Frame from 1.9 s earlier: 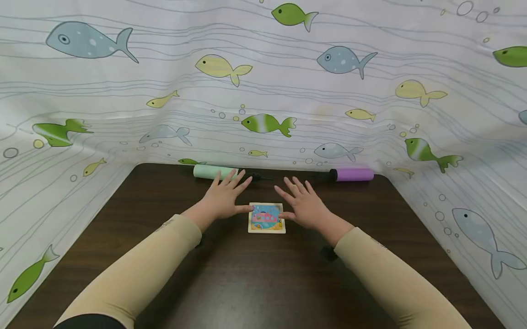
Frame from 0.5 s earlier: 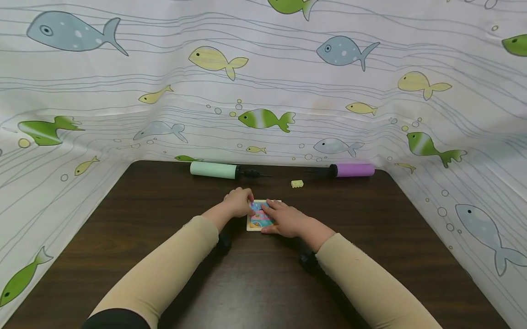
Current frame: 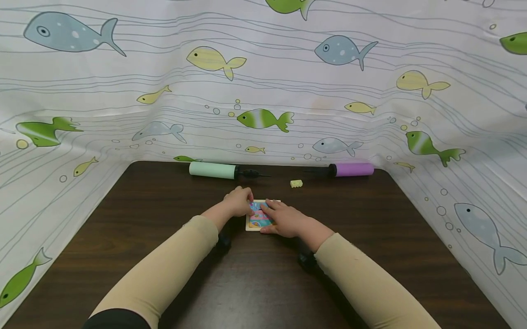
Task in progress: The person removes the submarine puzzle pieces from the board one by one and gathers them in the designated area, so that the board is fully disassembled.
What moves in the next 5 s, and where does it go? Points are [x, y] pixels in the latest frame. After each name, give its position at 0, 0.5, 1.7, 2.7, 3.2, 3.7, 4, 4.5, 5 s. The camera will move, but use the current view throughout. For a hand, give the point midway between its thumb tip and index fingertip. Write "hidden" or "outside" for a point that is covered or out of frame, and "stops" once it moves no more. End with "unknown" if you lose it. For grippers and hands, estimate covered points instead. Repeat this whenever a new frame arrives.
blue and pink corner puzzle piece: [254, 207] [255, 207] [216, 195] hidden hidden [177, 207] stops
left hand: [248, 209] [248, 209] [209, 190] unknown

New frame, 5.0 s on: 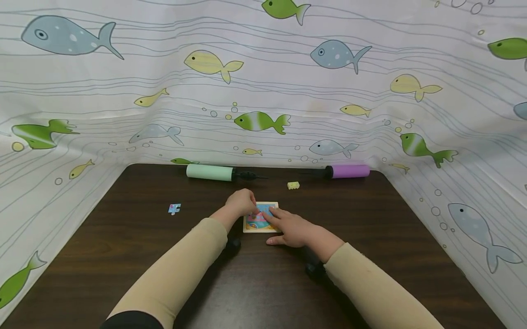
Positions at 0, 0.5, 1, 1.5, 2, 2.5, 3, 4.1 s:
blue edge puzzle piece: [261, 207] [261, 208] [261, 205] [255, 200] [217, 197] [200, 208] stops
left hand: [251, 211] [252, 211] [252, 205] [246, 199] [205, 196] [188, 207] [190, 203] [262, 213]

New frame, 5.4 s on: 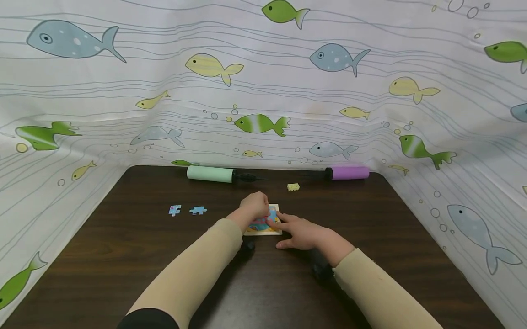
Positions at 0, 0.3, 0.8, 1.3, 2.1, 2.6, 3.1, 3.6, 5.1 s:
light blue corner puzzle piece: [273, 211] [272, 211] [268, 206] [236, 207] [230, 210] hidden hidden hidden hidden
left hand: [263, 213] [264, 213] [261, 208] [227, 208] [224, 210] [246, 220] [245, 220] [246, 220] [245, 215]

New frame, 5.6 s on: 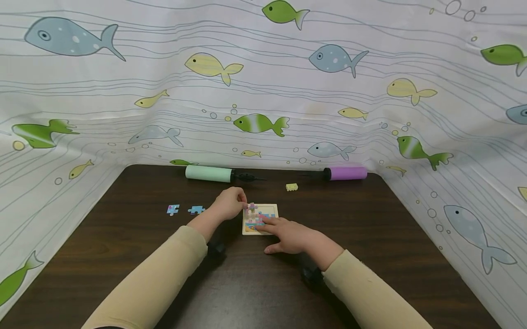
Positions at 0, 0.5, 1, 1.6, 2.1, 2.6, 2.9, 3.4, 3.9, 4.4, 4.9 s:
pale pink edge puzzle piece: [250, 207] [205, 212] [165, 230] stops
bright pink puzzle piece: [260, 218] [260, 218] [260, 218] [260, 218] [260, 218] [260, 218] [261, 218] [262, 219] [262, 217] [254, 213] [206, 216]
left hand: [241, 206] [195, 209] [153, 227] [182, 206] [245, 209] [255, 217] [256, 217] [255, 217] [254, 216] [249, 205] [200, 211]

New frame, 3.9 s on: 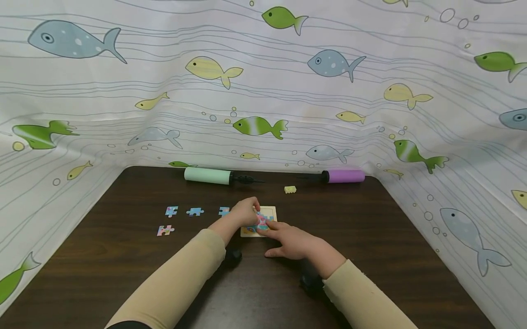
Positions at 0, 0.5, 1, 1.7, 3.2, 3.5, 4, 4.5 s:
bright pink puzzle piece: [260, 218] [253, 215] [205, 218] [190, 231] stops
left hand: [252, 218] [247, 207] [199, 212] [186, 223] [262, 223] [261, 223] [262, 222] [262, 217]

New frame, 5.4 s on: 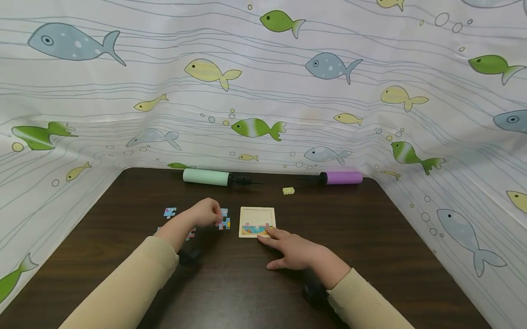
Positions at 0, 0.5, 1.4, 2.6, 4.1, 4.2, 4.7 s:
orange and blue corner puzzle piece: [248, 230] [248, 230] [248, 230] [249, 228] [161, 248] [158, 252] [153, 256]
left hand: [214, 222] [208, 228] [241, 229] [241, 232] [154, 248] [150, 249] [144, 249]

